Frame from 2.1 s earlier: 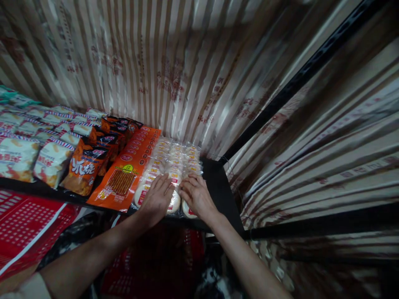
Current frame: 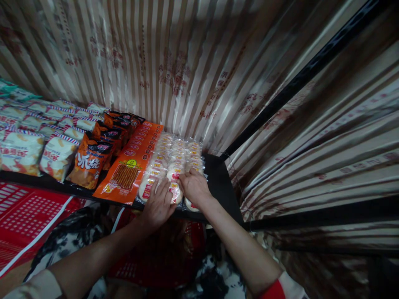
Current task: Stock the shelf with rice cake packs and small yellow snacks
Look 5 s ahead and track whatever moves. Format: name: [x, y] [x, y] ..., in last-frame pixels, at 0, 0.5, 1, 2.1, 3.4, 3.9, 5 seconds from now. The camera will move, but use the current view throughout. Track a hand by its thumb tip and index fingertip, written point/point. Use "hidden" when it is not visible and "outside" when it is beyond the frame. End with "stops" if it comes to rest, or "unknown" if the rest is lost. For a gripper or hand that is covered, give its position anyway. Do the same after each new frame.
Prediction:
round rice cake pack with red label: [175, 194] [174, 193] [175, 193] [175, 189] [175, 185] [176, 183] hidden
left hand: [174, 201]/[172, 198] [175, 201]/[173, 194] [176, 202]/[173, 194] [175, 198]/[175, 193] [176, 197]/[179, 191] [177, 198]/[180, 193] [183, 188]/[185, 178]
right hand: [178, 180]/[181, 182] [178, 180]/[179, 184] [181, 180]/[179, 182] [180, 177]/[178, 179] [180, 172]/[178, 172] [199, 183]/[196, 174] [188, 198]/[196, 183]

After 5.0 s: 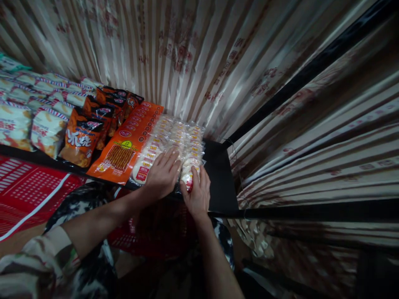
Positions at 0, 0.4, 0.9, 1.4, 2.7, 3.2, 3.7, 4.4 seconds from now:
left hand: [178, 172]/[181, 162] [174, 169]/[176, 157] [174, 169]/[177, 157] [174, 168]/[176, 158] [175, 169]/[179, 159] [156, 151]/[158, 143] [156, 151]/[158, 144] [152, 179]/[160, 166]
right hand: [183, 182]/[192, 168] [182, 182]/[192, 168] [182, 182]/[192, 168] [183, 182]/[192, 169] [183, 182]/[194, 169] [183, 181]/[195, 165] [188, 177]/[194, 163] [178, 178]/[175, 167]

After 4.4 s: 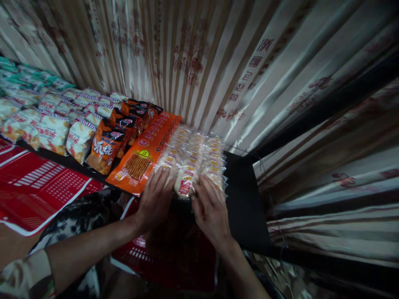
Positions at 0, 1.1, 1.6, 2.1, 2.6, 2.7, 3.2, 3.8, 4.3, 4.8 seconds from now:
left hand: [167, 194]/[176, 181] [177, 192]/[181, 176] [172, 187]/[176, 170] [170, 186]/[174, 168] [169, 186]/[176, 169] [170, 186]/[176, 169] [170, 185]/[178, 171] [178, 188]/[181, 174] [183, 191]/[184, 175] [183, 190]/[185, 174]
right hand: [196, 197]/[193, 184] [183, 154]/[187, 146] [182, 155]/[186, 147] [182, 155]/[185, 147] [182, 156]/[185, 147] [182, 155]/[185, 147] [182, 155]/[185, 148] [176, 149]/[184, 142] stops

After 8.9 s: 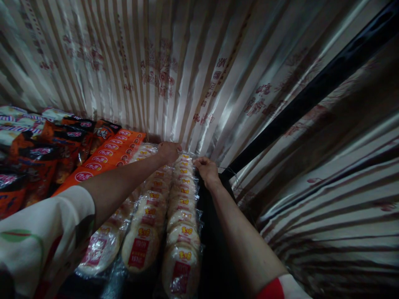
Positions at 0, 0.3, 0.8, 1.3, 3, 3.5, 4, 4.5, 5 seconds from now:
left hand: [177, 152]/[181, 151] [178, 154]/[181, 155] [176, 153]/[178, 154] [177, 153]/[178, 154] [176, 158]/[176, 160] [176, 158]/[177, 160] [175, 160]/[178, 160] [178, 167]/[175, 170] [176, 166]/[176, 170]

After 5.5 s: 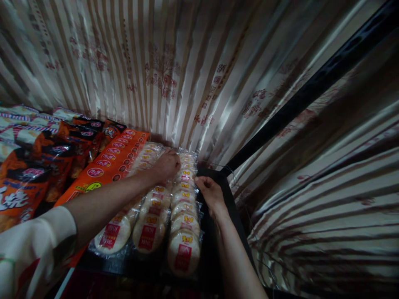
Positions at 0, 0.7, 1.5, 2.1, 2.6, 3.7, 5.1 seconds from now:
left hand: [179, 164]/[179, 167] [179, 164]/[179, 167] [182, 169]/[182, 169] [186, 178]/[184, 180] [184, 177]/[181, 179] [180, 175]/[180, 175] [180, 173]/[180, 173]

